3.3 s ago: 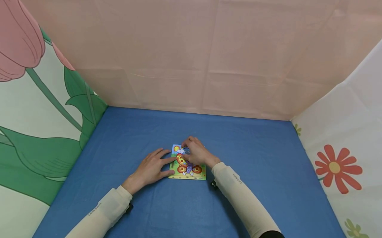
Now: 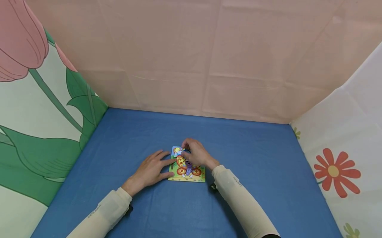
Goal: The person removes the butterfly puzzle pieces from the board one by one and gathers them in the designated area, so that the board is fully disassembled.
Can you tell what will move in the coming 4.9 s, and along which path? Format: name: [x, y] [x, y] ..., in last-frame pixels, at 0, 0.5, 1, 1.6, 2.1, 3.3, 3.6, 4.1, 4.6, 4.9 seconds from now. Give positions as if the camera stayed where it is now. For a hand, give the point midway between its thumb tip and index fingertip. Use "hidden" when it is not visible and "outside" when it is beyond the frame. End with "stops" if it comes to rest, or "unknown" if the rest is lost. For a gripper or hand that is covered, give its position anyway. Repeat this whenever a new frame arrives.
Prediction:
puzzle piece with yellow sun: [179, 151] [181, 149] [205, 147] [216, 148] stops
right hand: [179, 152] [182, 149] [205, 146] [218, 146] [216, 146] [202, 147] [193, 150] [186, 154] stops

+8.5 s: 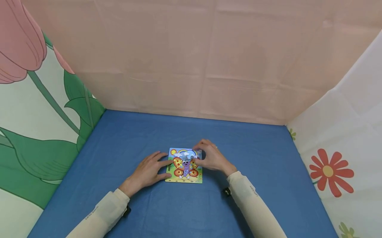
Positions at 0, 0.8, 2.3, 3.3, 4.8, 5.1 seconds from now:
blue puzzle piece with rainbow: [191, 153] [215, 154] [229, 151] stops
right hand: [191, 156] [214, 156] [228, 152] [227, 149] [187, 159] [187, 159]

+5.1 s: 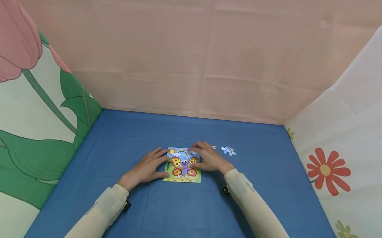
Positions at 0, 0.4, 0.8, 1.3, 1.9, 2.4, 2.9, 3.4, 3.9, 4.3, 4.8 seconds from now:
puzzle piece with cloud and wing tip: [194, 154] [194, 154] [194, 154] [193, 154] [193, 155] [193, 154] [177, 154] stops
right hand: [186, 158] [186, 159] [186, 159] [185, 160] [186, 162] [186, 159] [185, 156] [178, 154] stops

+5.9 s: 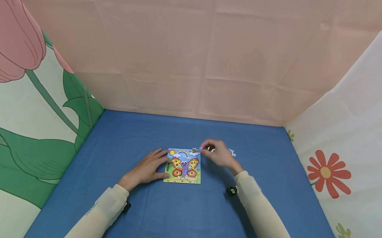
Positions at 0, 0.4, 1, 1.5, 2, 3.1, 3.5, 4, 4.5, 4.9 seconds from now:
puzzle piece with cloud and wing tip: [197, 150] [216, 150] [238, 152] [247, 154] stops
right hand: [198, 151] [218, 149] [240, 150] [248, 151] [247, 151] [220, 151] [199, 155] [181, 162] [172, 164] [171, 165]

